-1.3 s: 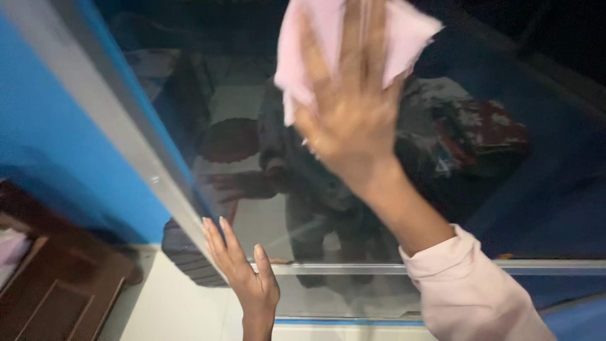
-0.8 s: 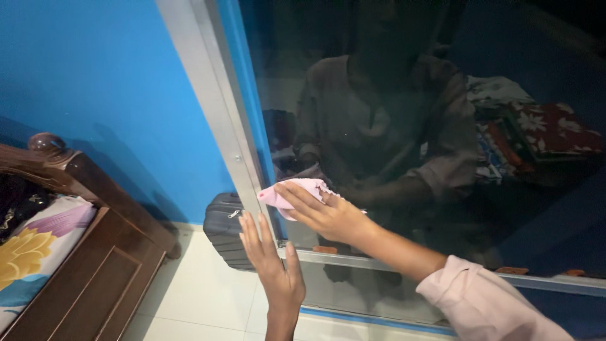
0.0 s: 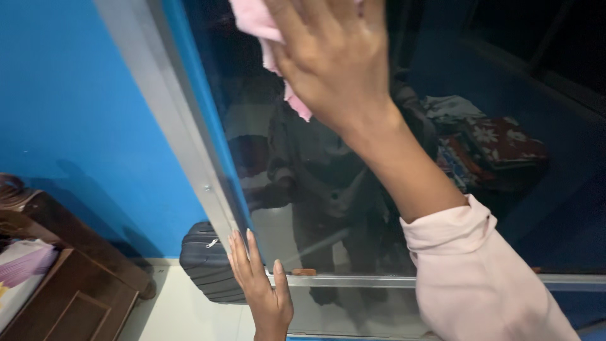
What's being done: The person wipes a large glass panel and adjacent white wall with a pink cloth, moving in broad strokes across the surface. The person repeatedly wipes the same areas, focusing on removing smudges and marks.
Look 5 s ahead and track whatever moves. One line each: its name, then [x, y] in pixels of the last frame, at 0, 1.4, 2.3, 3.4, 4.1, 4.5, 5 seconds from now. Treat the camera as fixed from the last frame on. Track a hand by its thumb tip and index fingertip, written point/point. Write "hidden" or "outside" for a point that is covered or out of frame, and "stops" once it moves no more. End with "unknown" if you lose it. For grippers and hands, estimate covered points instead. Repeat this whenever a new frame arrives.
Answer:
pink cloth: [270, 33] outside [360, 67] [473, 123] [491, 202] [346, 185] [258, 245]
left hand: [277, 262]/[248, 234] [338, 255]/[311, 226] [250, 267]/[217, 243] [299, 260]/[272, 230] [291, 264]/[263, 237] [246, 272]/[217, 247] [235, 280]/[205, 255]
right hand: [286, 41]/outside outside [316, 91]/[336, 35] [421, 175]/[444, 118] [448, 212]/[490, 192] [311, 212]/[333, 185] [267, 266]/[262, 250]

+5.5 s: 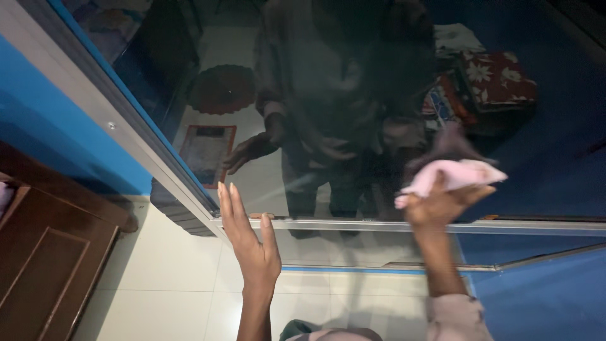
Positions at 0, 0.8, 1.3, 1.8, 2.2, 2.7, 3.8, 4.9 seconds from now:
pink cloth: [453, 176] [260, 197] [350, 215] [486, 192] outside outside outside outside
left hand: [264, 214]/[233, 187] [220, 220]/[186, 198] [278, 209]/[249, 182] [349, 206]/[326, 173] [378, 205]/[355, 173] [375, 204]/[350, 174] [289, 225]/[259, 197] [285, 229]/[257, 202]
right hand: [413, 196]/[451, 173] [272, 219]/[263, 205] [359, 228]/[353, 220] [453, 202]/[471, 184] [585, 60]/outside [532, 70]/outside [370, 68]/outside outside

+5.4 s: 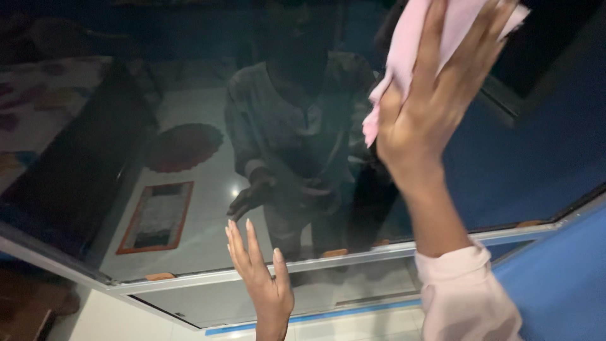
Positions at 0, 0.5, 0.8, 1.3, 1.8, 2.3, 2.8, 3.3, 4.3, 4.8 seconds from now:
pink cloth: [436, 43] [379, 197] [435, 161] outside [387, 152] outside outside [409, 199] [584, 0] outside
left hand: [278, 251]/[249, 224] [355, 230]/[330, 198] [382, 223]/[360, 192] [380, 217]/[365, 192] [356, 232]/[340, 207] [357, 234]/[343, 210] [367, 222]/[355, 203] [403, 222]/[379, 203] [383, 227]/[366, 202] [397, 228]/[382, 200]
right hand: [394, 79]/[435, 16] [367, 220]/[369, 197] [415, 186]/[424, 163] [593, 135]/outside [364, 184]/[371, 150] outside [540, 40]/outside [417, 217]/[402, 205] outside outside

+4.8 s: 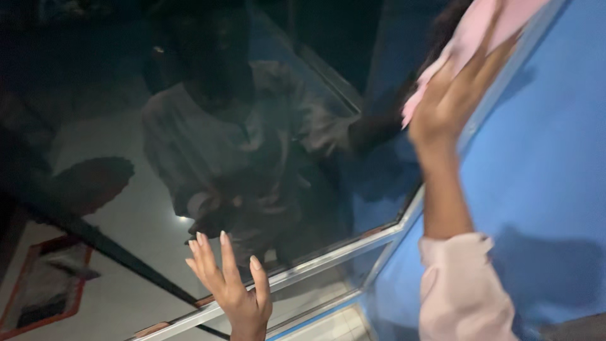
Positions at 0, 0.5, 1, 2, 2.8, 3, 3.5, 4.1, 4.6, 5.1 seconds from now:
pink cloth: [473, 38] [407, 190] [467, 150] [386, 184] [442, 158] [436, 162] [379, 190] [373, 187] [318, 218] [206, 257]
dark sliding glass panel: [256, 133] [256, 133] [256, 133] [256, 133] [277, 109] [270, 113] [257, 131] [211, 160] [168, 184] [72, 211]
left hand: [252, 259]/[224, 236] [317, 233]/[296, 205] [311, 246]/[286, 224] [308, 245]/[285, 222] [271, 252]/[244, 230] [280, 249]/[254, 227] [299, 242]/[277, 220] [244, 270]/[213, 252] [197, 296]/[156, 287] [177, 305]/[129, 300]
right hand: [445, 60]/[480, 29] [389, 204]/[407, 181] [434, 166]/[463, 141] [370, 204]/[378, 176] [423, 170]/[448, 148] [416, 176]/[439, 151] [372, 205]/[375, 182] [377, 188]/[372, 183] [327, 202]/[324, 206] [219, 244]/[210, 220]

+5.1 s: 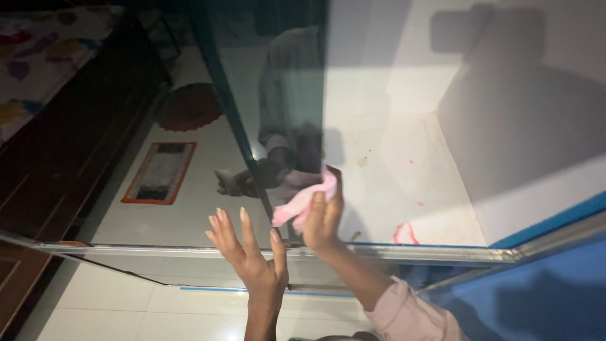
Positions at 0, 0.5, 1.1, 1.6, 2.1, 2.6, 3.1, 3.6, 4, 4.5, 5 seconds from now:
pink cloth: [305, 200] [382, 189] [319, 195] [424, 184] [284, 189] [395, 177] [308, 147] [397, 172] [338, 172] [413, 222] [373, 241]
dark sliding glass panel: [246, 118] [234, 123] [227, 117] [156, 126] [156, 126] [156, 126] [156, 126] [156, 126] [156, 126] hidden hidden
left hand: [272, 231]/[244, 212] [314, 217]/[291, 201] [307, 206]/[281, 196] [265, 201]/[230, 196] [287, 242]/[266, 232] [325, 234]/[321, 211] [291, 207]/[281, 187] [284, 207]/[276, 190] [285, 204]/[279, 187] [289, 206]/[284, 191] [295, 207]/[290, 192]
right hand: [321, 192]/[315, 170] [395, 180]/[388, 170] [316, 217]/[315, 194] [412, 195]/[419, 179] [288, 204]/[278, 187] [387, 193]/[391, 178] [299, 164]/[297, 143] [387, 184]/[395, 170] [347, 190]/[344, 176] [424, 232]/[413, 218] [389, 240]/[375, 227]

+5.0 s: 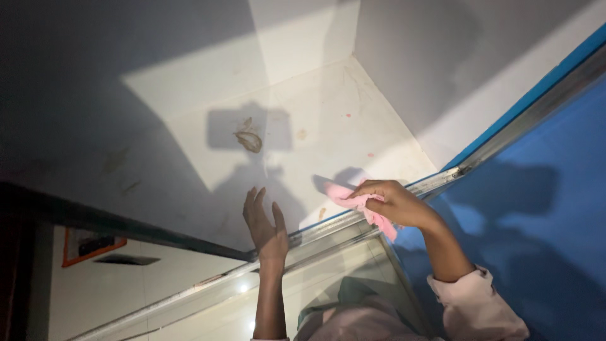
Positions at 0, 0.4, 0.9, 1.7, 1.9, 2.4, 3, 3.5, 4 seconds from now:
pink cloth: [362, 204] [373, 147] [358, 116] [433, 76] [393, 123] [319, 130] [265, 147] [312, 105] [186, 197]
left hand: [275, 205]/[263, 191] [276, 204]/[263, 190] [271, 201]/[257, 189] [294, 194]/[283, 182] [291, 197]/[281, 183] [279, 200]/[272, 186] [256, 219]/[243, 202] [235, 228]/[224, 212] [234, 235]/[219, 216]
right hand: [376, 196]/[359, 190] [373, 163]/[361, 149] [360, 136]/[353, 116] [423, 97]/[418, 77] [387, 134]/[381, 122] [316, 147]/[309, 136] [269, 167]/[262, 156] [307, 125]/[307, 106] [201, 214]/[184, 206]

